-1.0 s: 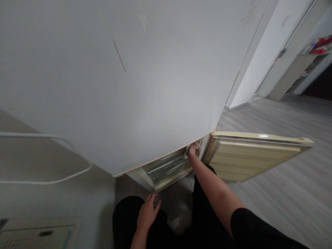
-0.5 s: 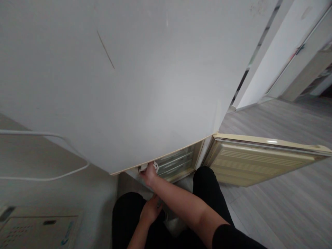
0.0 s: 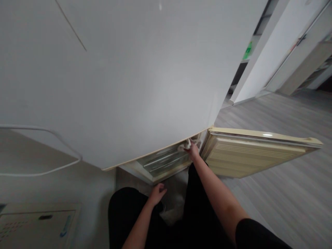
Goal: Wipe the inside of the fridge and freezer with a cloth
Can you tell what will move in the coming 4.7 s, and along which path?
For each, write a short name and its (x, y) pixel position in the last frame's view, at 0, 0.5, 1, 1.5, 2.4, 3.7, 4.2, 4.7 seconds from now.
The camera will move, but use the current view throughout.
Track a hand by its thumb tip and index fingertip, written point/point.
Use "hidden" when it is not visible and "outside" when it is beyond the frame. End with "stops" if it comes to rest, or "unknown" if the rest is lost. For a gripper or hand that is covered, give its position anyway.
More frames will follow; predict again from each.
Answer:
white cleaning cloth: (187, 145) (207, 186) (223, 196) (222, 196) (222, 195) (201, 177) (188, 167) (179, 160)
white plastic freezer drawer: (161, 156) (170, 153) (177, 167) (176, 171) (176, 180) (168, 173) (168, 169) (167, 168)
left hand: (166, 190)/(164, 188) (162, 158)/(164, 158) (173, 183)/(174, 185) (175, 188)/(180, 192) (181, 198)/(178, 190) (179, 197)/(178, 190) (167, 203)/(168, 197) (176, 206)/(169, 196)
right hand: (190, 141)/(186, 141) (211, 174)/(204, 178) (224, 179)/(219, 184) unknown

